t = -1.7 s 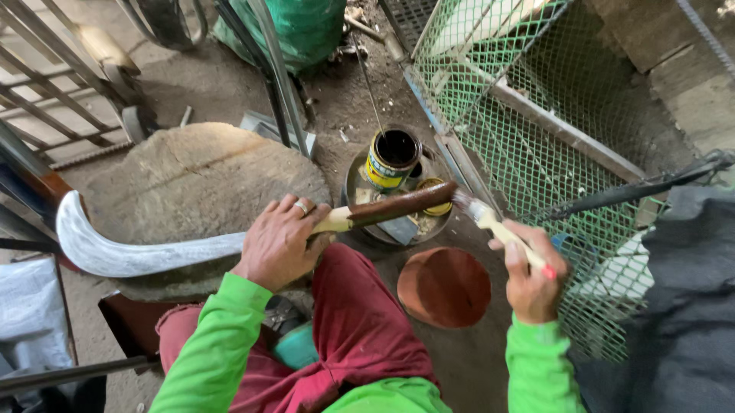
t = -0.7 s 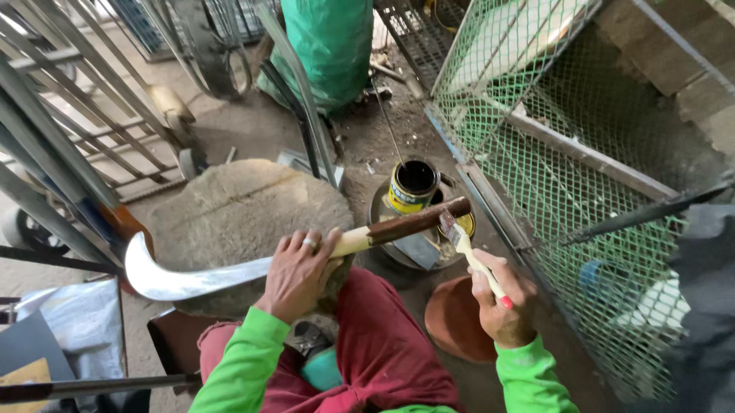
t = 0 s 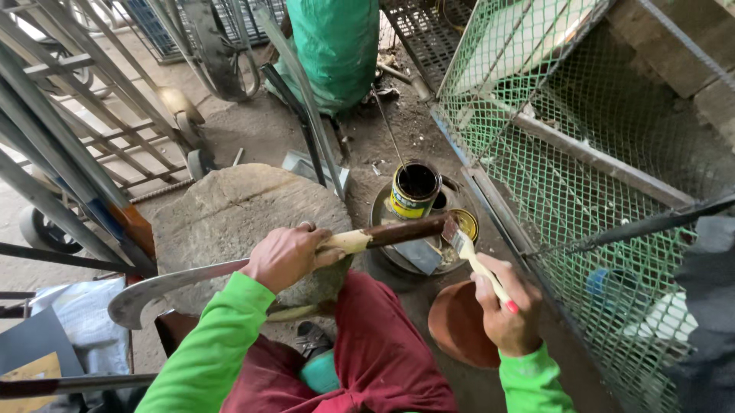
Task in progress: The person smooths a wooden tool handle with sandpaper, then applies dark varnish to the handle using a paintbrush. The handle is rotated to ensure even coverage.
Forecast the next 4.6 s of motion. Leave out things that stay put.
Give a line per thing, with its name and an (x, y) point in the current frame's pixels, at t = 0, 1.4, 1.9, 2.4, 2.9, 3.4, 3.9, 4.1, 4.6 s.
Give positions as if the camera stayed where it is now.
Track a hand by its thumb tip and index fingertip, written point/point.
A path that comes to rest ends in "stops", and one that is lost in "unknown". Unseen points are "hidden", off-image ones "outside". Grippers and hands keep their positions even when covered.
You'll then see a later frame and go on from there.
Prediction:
paintbrush with red-tipped handle: (477, 264) (397, 238) (427, 223) (427, 223) (496, 225) (392, 267) (488, 257) (480, 268) (412, 271)
left hand: (340, 255)/(329, 236) (344, 252)/(334, 229) (342, 252)/(332, 228) (343, 250)/(333, 228) (341, 248)/(334, 225) (342, 244)/(334, 224) stops
right hand: (484, 271)/(483, 256) (402, 236)/(394, 230) (441, 215)/(426, 213) (441, 220)/(426, 220) (505, 222)/(496, 218) (392, 279)/(391, 259) (497, 263)/(496, 249) (479, 277)/(480, 257) (418, 287)/(415, 270)

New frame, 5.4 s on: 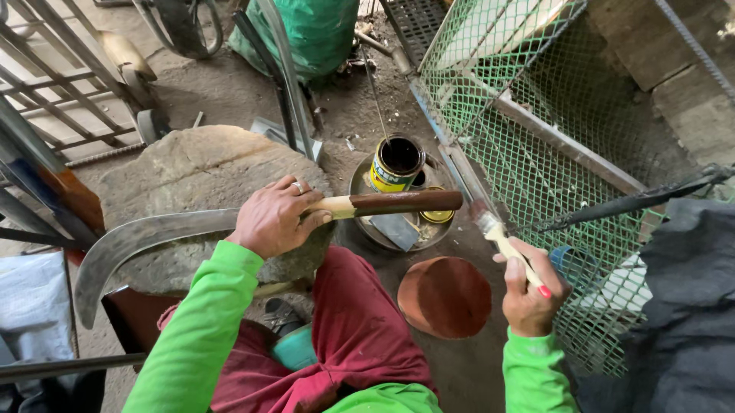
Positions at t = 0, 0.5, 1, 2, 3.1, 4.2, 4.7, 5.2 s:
curved sickle with wooden handle: (333, 208) (331, 211) (319, 214) (350, 204) (346, 203) stops
paintbrush with red-tipped handle: (506, 247) (546, 262) (518, 269) (490, 280) (486, 270) (432, 128) (424, 133) (417, 138)
left hand: (328, 219)/(322, 199) (317, 226)/(315, 194) (293, 236)/(285, 204) (318, 228)/(314, 191) (312, 225)/(308, 195) (311, 221)/(310, 200) (318, 216)/(318, 197) (316, 216)/(314, 195)
right hand: (516, 252)/(512, 235) (561, 268)/(553, 255) (530, 274)/(517, 264) (504, 280)/(491, 268) (501, 270)/(485, 257) (434, 124)/(423, 123) (427, 132)/(420, 131) (421, 136)/(411, 137)

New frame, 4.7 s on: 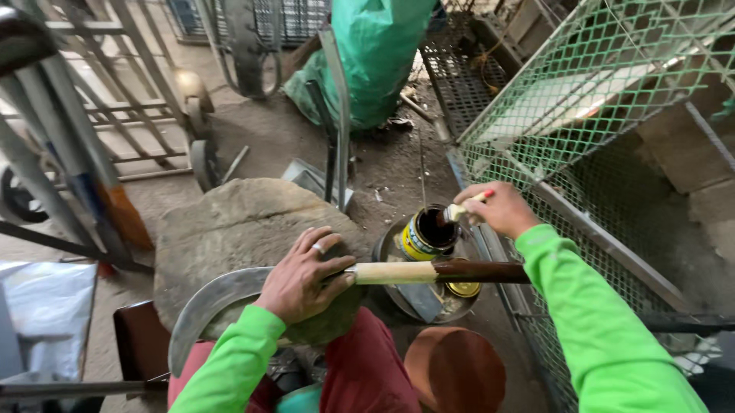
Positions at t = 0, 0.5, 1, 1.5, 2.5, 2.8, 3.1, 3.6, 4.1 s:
curved sickle with wooden handle: (387, 273) (383, 272) (386, 275) (387, 275) (382, 275) (380, 272) (380, 272) (380, 268) (371, 271)
paintbrush with red-tipped handle: (463, 208) (454, 210) (449, 221) (474, 214) (478, 217) (454, 223) (468, 229) (493, 294) (444, 292)
left hand: (358, 280)/(359, 259) (356, 279)/(356, 256) (358, 282)/(358, 259) (358, 282)/(358, 260) (356, 281)/(356, 260) (354, 280)/(354, 259) (352, 278)/(353, 259) (339, 271)/(339, 258) (340, 275)/(337, 261)
right hand: (466, 207)/(458, 204) (459, 210)/(448, 208) (452, 223)/(444, 218) (478, 216)/(467, 209) (483, 213)/(474, 210) (462, 233)/(446, 221) (486, 239)/(464, 230) (526, 302)/(504, 286) (468, 300)/(453, 283)

